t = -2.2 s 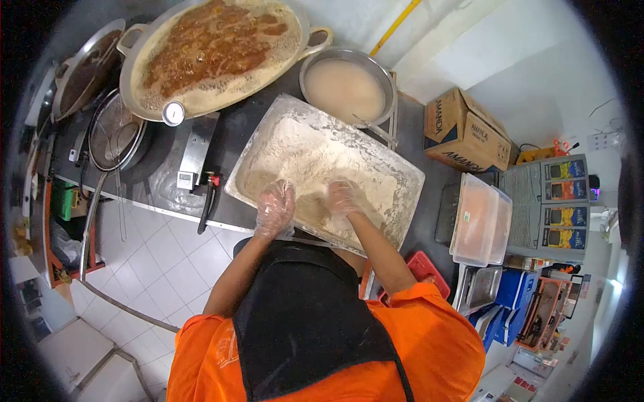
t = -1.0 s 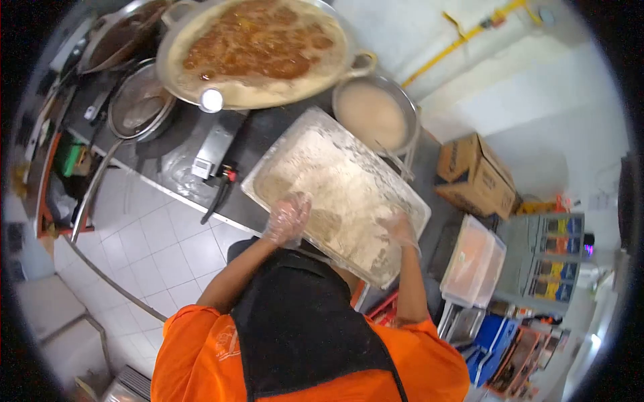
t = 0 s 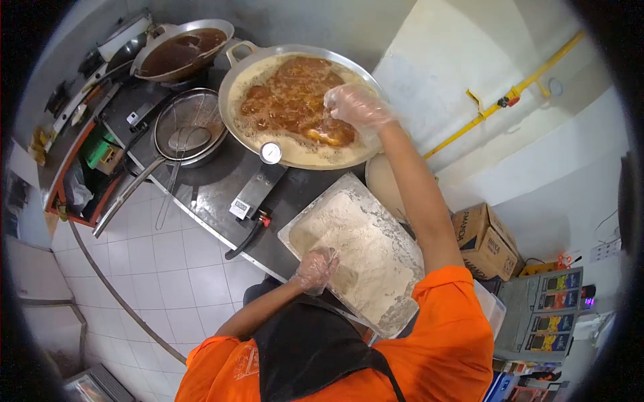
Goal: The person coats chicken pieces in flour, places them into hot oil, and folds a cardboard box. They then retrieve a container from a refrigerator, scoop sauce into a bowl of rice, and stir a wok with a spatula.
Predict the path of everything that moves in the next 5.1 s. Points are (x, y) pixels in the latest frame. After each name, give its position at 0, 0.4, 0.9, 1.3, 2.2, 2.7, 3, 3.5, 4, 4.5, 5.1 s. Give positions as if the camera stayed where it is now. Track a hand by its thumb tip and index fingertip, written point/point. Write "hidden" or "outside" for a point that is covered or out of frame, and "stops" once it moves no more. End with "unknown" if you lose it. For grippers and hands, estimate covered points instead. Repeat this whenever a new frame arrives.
left hand: (338, 259)/(331, 258) (346, 255)/(343, 248) (338, 235)/(338, 239) (230, 220)/(226, 223) (231, 207)/(232, 216) (230, 207)/(232, 215) (232, 209)/(232, 214) (231, 208)/(232, 210) (220, 210)/(224, 211) (220, 214)/(222, 214) (363, 254)/(359, 241)
right hand: (332, 115)/(332, 108) (389, 234)/(376, 229) (382, 269)/(375, 265) (375, 264)/(373, 260) (377, 268)/(374, 265) (377, 267)/(375, 265) (379, 269)/(376, 267) (378, 269)/(375, 268) (379, 270)/(376, 267) (378, 268)/(374, 265) (389, 263)/(394, 259)

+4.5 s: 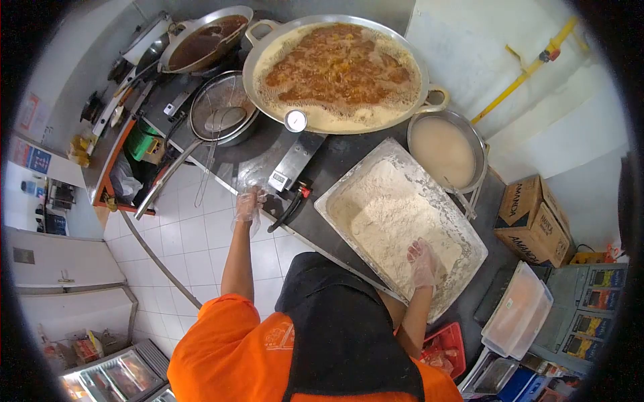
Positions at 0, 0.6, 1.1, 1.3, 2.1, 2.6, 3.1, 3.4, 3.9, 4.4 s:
left hand: (257, 187)/(261, 188) (398, 225)/(396, 211) (432, 243)/(435, 235) (433, 232)/(434, 228) (437, 239)/(430, 239) (429, 247)/(421, 249) (406, 243)/(409, 241) (417, 232)/(410, 234) (414, 237)/(414, 237) (412, 243)/(410, 237)
right hand: (422, 242)/(419, 239) (433, 237)/(440, 233) (431, 230)/(433, 220) (430, 227)/(426, 221) (422, 243)/(431, 228) (418, 258)/(425, 242) (397, 256)/(400, 248) (398, 252)/(405, 240) (437, 272)/(419, 255) (444, 272)/(435, 248)

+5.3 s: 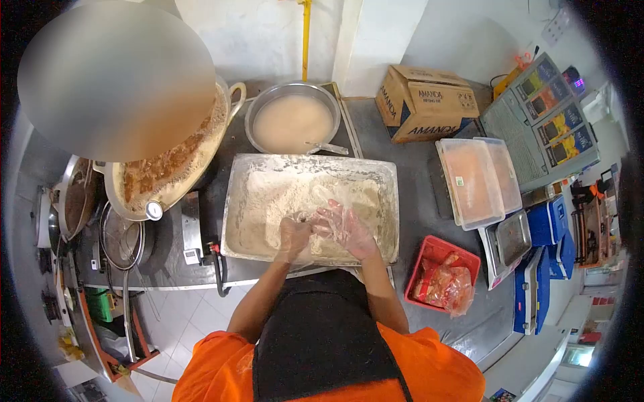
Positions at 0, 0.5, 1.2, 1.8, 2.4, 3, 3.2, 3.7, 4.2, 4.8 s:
left hand: (317, 220)/(315, 220) (301, 210)/(301, 214) (316, 205)/(315, 202) (335, 187)/(331, 187) (320, 200)/(306, 184) (311, 196)/(309, 200) (317, 209)/(309, 203) (312, 192)/(297, 185) (326, 216)/(312, 190) (333, 238)/(339, 212)
right hand: (352, 208)/(329, 202) (362, 208)/(335, 200) (362, 215)/(335, 212) (382, 239)/(381, 219) (336, 219)/(336, 217) (301, 227)/(304, 219) (301, 212)/(303, 207) (321, 208)/(321, 202) (336, 191)/(335, 195) (338, 193)/(337, 194)

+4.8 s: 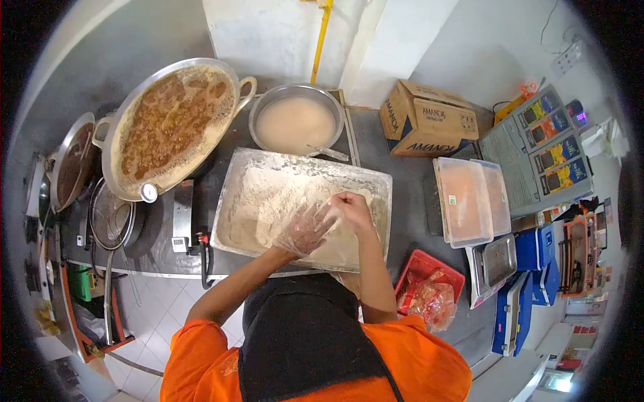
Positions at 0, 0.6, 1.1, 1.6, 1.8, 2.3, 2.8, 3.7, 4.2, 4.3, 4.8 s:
rectangular tub of flour: (302, 209) (302, 209) (302, 209) (302, 209) (305, 211) (305, 211) (309, 213) (306, 210) (417, 218) (432, 208) (485, 193)
left hand: (324, 242)/(333, 216) (330, 247)/(339, 225) (325, 250)/(333, 228) (284, 260)/(292, 247) (280, 245)/(281, 233) (288, 246)/(282, 242) (269, 244)/(266, 241) (213, 214)/(216, 218) (317, 247)/(327, 243) (359, 248)/(364, 247) (479, 213)/(472, 210)
right hand: (334, 198)/(332, 199) (332, 196)/(330, 196) (331, 201)/(333, 205) (334, 202)/(340, 201) (354, 210)/(359, 206) (392, 238)/(394, 234) (389, 235)/(390, 240) (386, 240)/(389, 245) (513, 235)/(504, 243) (527, 220)/(518, 231) (549, 220)/(548, 219)

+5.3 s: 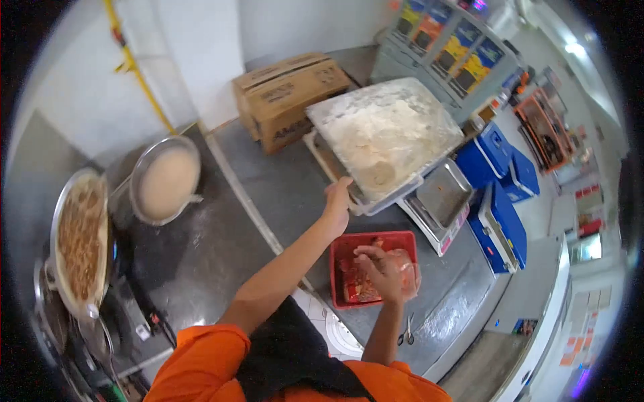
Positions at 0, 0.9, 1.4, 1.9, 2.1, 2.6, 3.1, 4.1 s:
left hand: (344, 182)/(343, 188) outside outside outside outside outside outside outside
right hand: (362, 259)/(360, 253) (185, 401)/outside (154, 333)/(158, 331) (154, 328)/(158, 330) (155, 328)/(158, 328) (155, 328)/(157, 329) stops

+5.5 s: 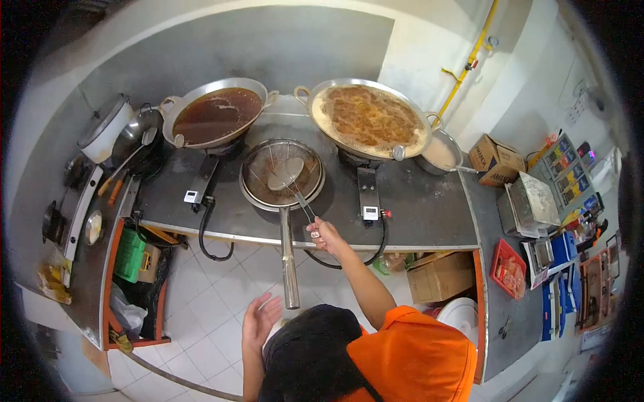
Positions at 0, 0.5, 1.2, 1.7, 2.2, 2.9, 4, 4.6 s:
left hand: (257, 299)/(270, 295) (252, 373)/(250, 377) (195, 334)/(209, 329) (145, 268)/(147, 261) (111, 273)/(120, 264) (101, 301)/(100, 300) (84, 287)/(89, 288) (82, 285)/(83, 284)
right hand: (317, 218)/(308, 229) (313, 221)/(309, 232) (184, 276)/(187, 262) (156, 258)/(154, 272) (121, 273)/(125, 276) (87, 255)/(81, 267) (72, 236)/(66, 243) (72, 281)/(81, 272)

